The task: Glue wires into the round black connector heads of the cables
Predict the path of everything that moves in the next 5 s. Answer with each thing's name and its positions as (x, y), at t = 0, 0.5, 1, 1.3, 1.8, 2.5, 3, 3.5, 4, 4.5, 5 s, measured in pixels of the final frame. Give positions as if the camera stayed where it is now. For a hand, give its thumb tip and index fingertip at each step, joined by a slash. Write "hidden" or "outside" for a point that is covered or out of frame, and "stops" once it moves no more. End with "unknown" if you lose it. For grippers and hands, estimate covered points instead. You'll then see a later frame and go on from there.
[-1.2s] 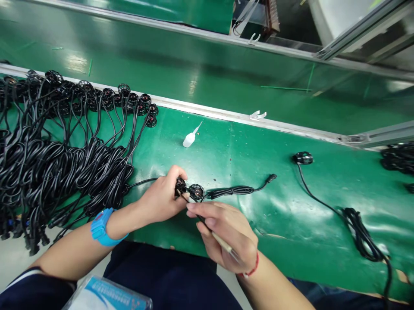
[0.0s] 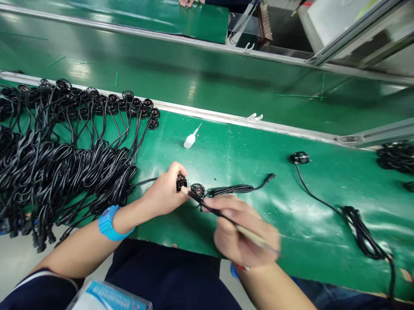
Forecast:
black pen-like tool with white ends: (226, 220) (213, 143) stops
black bundled cable with round connector head: (232, 189) (250, 188) (240, 183) (241, 184) (242, 185) (241, 185) (243, 185) (243, 188) (247, 191) (259, 194) (248, 190)
left hand: (187, 190)/(184, 177) (187, 189)/(184, 178) (189, 193)/(185, 178) (188, 188)/(185, 176) (183, 190)/(184, 174) (182, 195)/(185, 178) (184, 195)/(186, 181) (185, 196)/(187, 181) (185, 196)/(186, 180) (183, 179)/(179, 165) (180, 181)/(181, 169)
right hand: (217, 216)/(215, 215) (212, 175)/(205, 167) (193, 192)/(193, 198) (192, 189)/(190, 191) (191, 189)/(189, 190) (187, 195)/(187, 168) (187, 194)/(187, 171) (186, 195)/(187, 173) (185, 195)/(187, 175) (206, 187)/(203, 171) (221, 198)/(215, 182)

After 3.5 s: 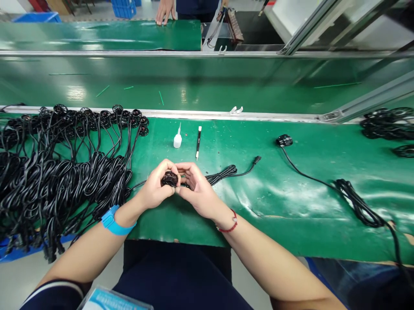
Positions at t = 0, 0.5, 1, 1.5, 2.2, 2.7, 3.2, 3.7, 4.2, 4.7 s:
black bundled cable with round connector head: (223, 174) (228, 177) (243, 180) (238, 181) (288, 212) (345, 201) (332, 196) (336, 198) (301, 154) (309, 178)
left hand: (175, 190)/(175, 176) (175, 190)/(174, 176) (170, 174)/(167, 164) (167, 177)/(168, 167) (224, 176)/(215, 164) (287, 139)/(279, 144) (272, 139)/(272, 133) (270, 151)/(277, 145) (270, 151)/(274, 148) (267, 153)/(274, 148)
right hand: (174, 188)/(174, 170) (174, 189)/(174, 171) (192, 179)/(187, 166) (212, 189)/(205, 176) (268, 207)/(270, 201) (334, 204)/(335, 192) (324, 202)/(333, 192) (326, 204)/(333, 193) (306, 154)/(306, 151) (293, 142)/(293, 145)

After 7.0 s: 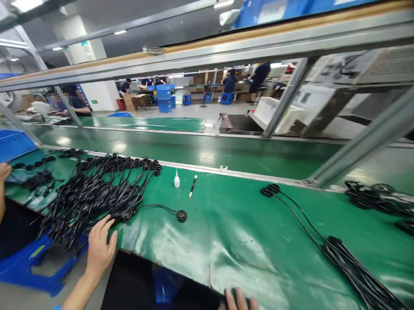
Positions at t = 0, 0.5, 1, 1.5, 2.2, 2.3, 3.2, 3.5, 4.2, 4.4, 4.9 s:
left hand: (115, 233)/(117, 221) (110, 236)/(114, 224) (110, 239)/(113, 226) (109, 240)/(112, 224) (109, 237)/(113, 225) (110, 238)/(114, 226) (112, 234)/(117, 227) (111, 235)/(115, 228) (121, 229)/(119, 215) (125, 216)/(126, 205) (117, 208)/(121, 199)

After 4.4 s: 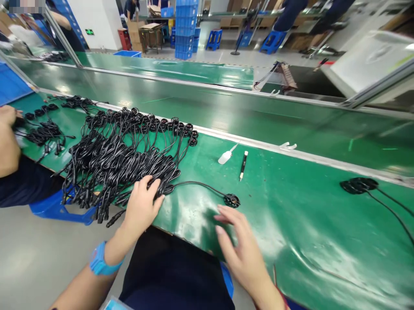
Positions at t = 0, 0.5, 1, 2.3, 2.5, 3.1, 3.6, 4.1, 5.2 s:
black bundled cable with round connector head: (166, 189) (164, 183) (213, 239) (281, 246) (300, 224) (284, 206) (293, 205) stops
left hand: (161, 193)/(159, 180) (151, 184)/(154, 173) (179, 207)/(181, 189) (211, 210)/(204, 181) (211, 202)/(210, 186) (214, 190)/(219, 182) (219, 188)/(220, 174) (224, 189)/(224, 177) (224, 193)/(224, 182)
right hand: (220, 228)/(217, 213) (151, 210)/(153, 193) (210, 239)/(217, 253) (274, 258)/(256, 226) (287, 230)/(259, 210) (224, 187)/(220, 186) (235, 190)/(227, 190) (238, 193)/(226, 189) (235, 198)/(221, 187)

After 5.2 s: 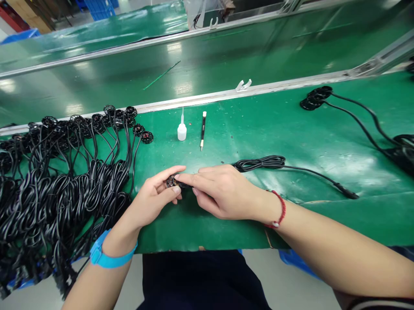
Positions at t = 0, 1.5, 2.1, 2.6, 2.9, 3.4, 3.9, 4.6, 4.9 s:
left hand: (183, 187)/(185, 168) (186, 192)/(185, 167) (182, 187)/(183, 168) (179, 178)/(177, 162) (178, 179)/(174, 164) (181, 183)/(178, 166) (182, 184)/(181, 166) (183, 184)/(184, 168) (184, 186)/(184, 169)
right hand: (197, 188)/(178, 181) (198, 191)/(184, 187) (193, 191)/(182, 181) (192, 184)/(181, 177) (187, 181)/(188, 181) (187, 183)/(191, 188) (188, 181)/(193, 185) (189, 185)/(185, 186) (189, 186)/(183, 181)

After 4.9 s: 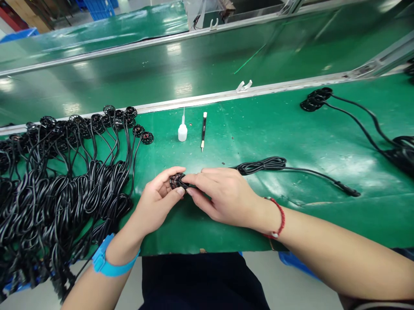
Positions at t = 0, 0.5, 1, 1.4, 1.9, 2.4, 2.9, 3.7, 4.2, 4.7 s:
left hand: (185, 187)/(185, 170) (182, 184)/(179, 165) (182, 183)/(178, 164) (184, 185)/(182, 166) (185, 186)/(184, 168) (186, 186)/(185, 168) (186, 187)/(185, 169) (186, 190)/(186, 170) (182, 185)/(182, 167) (181, 187)/(183, 168)
right hand: (191, 188)/(184, 183) (189, 188)/(180, 179) (191, 181)/(196, 188) (193, 181)/(196, 186) (193, 179)/(196, 186) (192, 181)/(196, 186) (193, 182)/(198, 188) (193, 183)/(195, 187) (194, 179)/(195, 185) (192, 179)/(192, 186)

